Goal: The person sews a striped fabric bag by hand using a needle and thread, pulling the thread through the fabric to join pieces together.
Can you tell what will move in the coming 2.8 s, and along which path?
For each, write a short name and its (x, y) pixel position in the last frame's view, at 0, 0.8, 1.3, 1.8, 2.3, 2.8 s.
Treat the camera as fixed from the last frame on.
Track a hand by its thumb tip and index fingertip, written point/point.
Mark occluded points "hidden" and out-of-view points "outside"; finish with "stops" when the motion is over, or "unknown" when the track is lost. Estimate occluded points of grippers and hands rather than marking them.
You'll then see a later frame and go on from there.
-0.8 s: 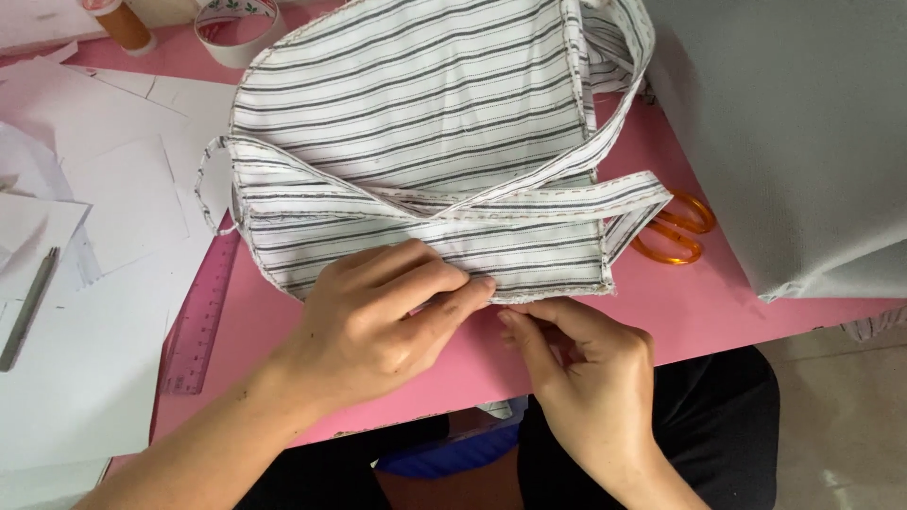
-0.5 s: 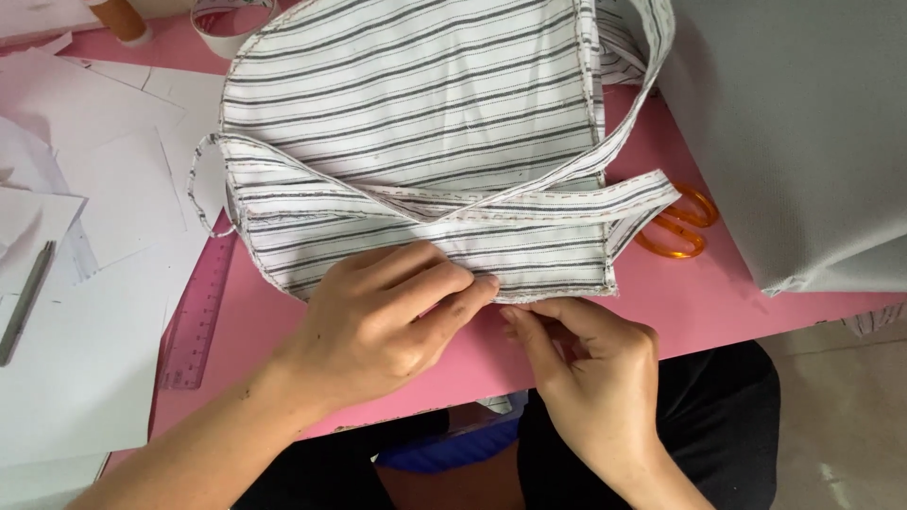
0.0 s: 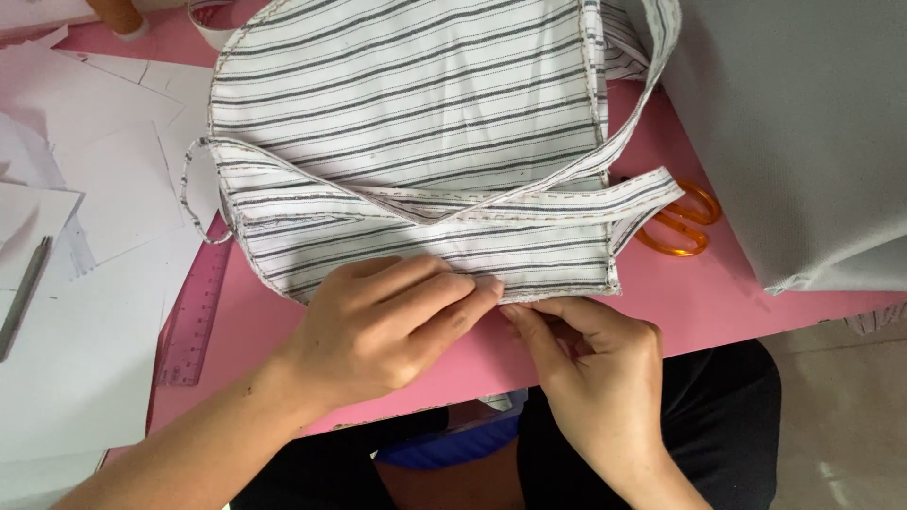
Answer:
striped fabric bag: (418, 149) (430, 116) (427, 117) (424, 117) (425, 116) (414, 130)
left hand: (475, 283)/(490, 284) (498, 239)/(503, 235) (493, 233)/(498, 244) (493, 235)/(494, 244) (498, 258)/(497, 248) (479, 313)/(494, 291)
right hand: (512, 313)/(514, 300) (519, 276)/(505, 270) (524, 267)/(502, 263) (519, 261)/(503, 293) (513, 267)/(502, 284) (522, 307)/(525, 289)

